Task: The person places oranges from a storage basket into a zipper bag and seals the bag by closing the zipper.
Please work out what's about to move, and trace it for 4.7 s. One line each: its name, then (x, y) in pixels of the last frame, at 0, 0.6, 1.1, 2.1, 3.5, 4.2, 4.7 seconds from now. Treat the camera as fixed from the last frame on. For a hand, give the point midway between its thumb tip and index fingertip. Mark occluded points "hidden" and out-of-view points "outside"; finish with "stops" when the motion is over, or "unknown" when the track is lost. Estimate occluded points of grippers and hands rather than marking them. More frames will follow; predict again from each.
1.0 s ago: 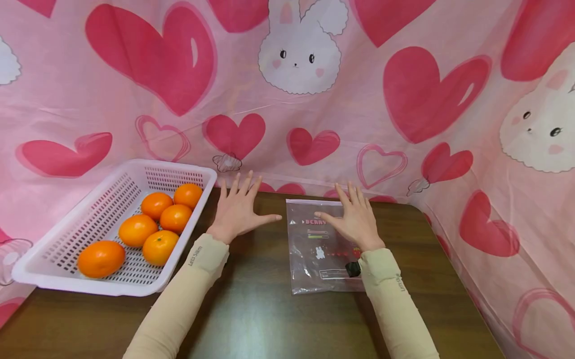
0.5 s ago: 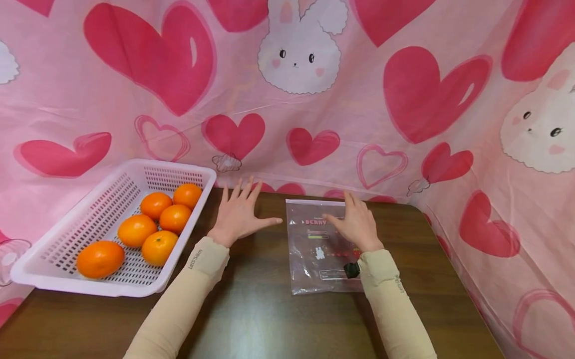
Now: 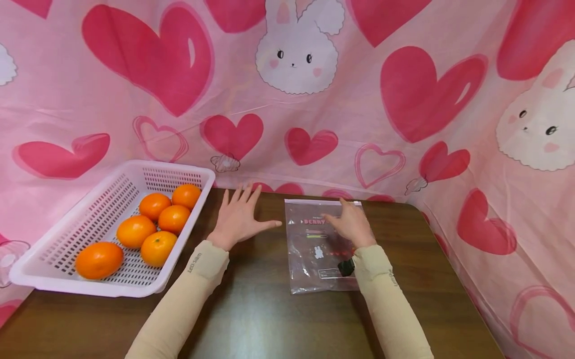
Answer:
clear plastic zipper bag: (331, 246) (333, 245) (335, 246) (353, 242) (349, 241) stops
left hand: (268, 203) (268, 209) (263, 215) (268, 220) unknown
right hand: (333, 209) (321, 218) (322, 225) (311, 234) (304, 235) (307, 239) (301, 244)

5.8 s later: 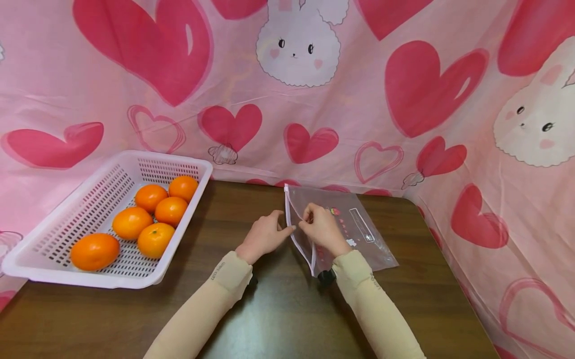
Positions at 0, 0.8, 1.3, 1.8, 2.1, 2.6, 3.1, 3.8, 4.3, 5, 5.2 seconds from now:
clear plastic zipper bag: (338, 228) (334, 228) (320, 219) (318, 213) (315, 211) (317, 225) (314, 226) (316, 224) stops
left hand: (287, 222) (290, 228) (274, 227) (284, 205) (278, 194) (277, 205) (281, 205) (274, 193) (254, 172) (222, 156) (213, 152)
right hand: (304, 223) (304, 216) (324, 193) (324, 195) (324, 198) (330, 197) (323, 203) (325, 201) stops

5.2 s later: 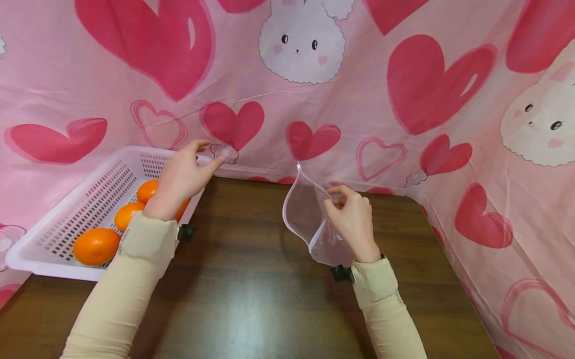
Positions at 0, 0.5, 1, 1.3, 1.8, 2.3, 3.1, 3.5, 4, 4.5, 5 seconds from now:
orange: (185, 184) (185, 184) (185, 184) (185, 184) (185, 184) (185, 184) (187, 182) (186, 182) (184, 177) (182, 171) (188, 158)
left hand: (215, 148) (196, 140) (186, 145) (185, 149) (184, 172) (186, 179) (186, 181) (185, 181) (184, 175) (182, 166) (187, 153)

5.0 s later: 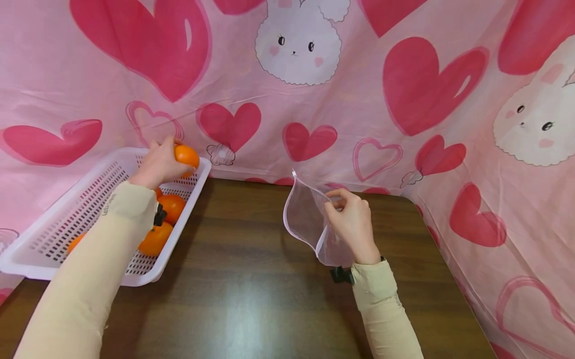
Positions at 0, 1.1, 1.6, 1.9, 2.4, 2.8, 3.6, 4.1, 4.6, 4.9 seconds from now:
orange: (184, 161) (201, 153) (206, 155) (213, 157) (224, 161) (234, 165) (247, 177) (258, 184) (270, 189) (277, 195)
left hand: (184, 155) (200, 146) (207, 148) (213, 149) (225, 153) (235, 158) (248, 170) (259, 177) (269, 186) (277, 191)

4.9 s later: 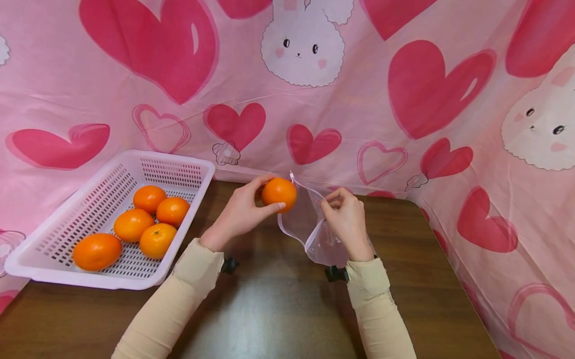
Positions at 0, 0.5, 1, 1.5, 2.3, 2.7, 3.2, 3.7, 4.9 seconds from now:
orange: (279, 195) (289, 203) (294, 208) (298, 211) (324, 228) stops
left hand: (280, 192) (288, 200) (294, 206) (299, 210) (301, 206) (298, 201) (286, 192) (276, 183) (250, 161)

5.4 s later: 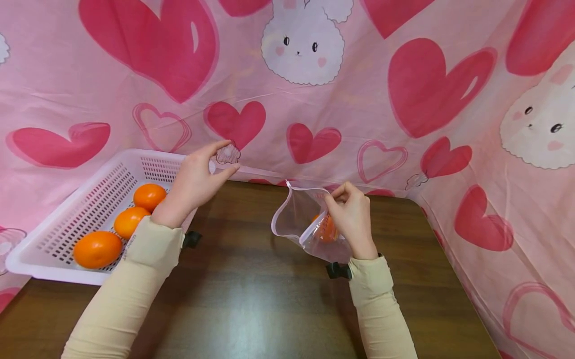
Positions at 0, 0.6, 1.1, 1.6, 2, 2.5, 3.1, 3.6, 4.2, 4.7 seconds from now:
orange: (173, 210) (173, 210) (173, 210) (173, 210) (173, 210) (173, 210) (175, 209) (174, 209) (174, 203) (173, 193)
left hand: (232, 152) (208, 145) (189, 146) (181, 161) (182, 181) (180, 203) (176, 206) (174, 208) (173, 200) (172, 190)

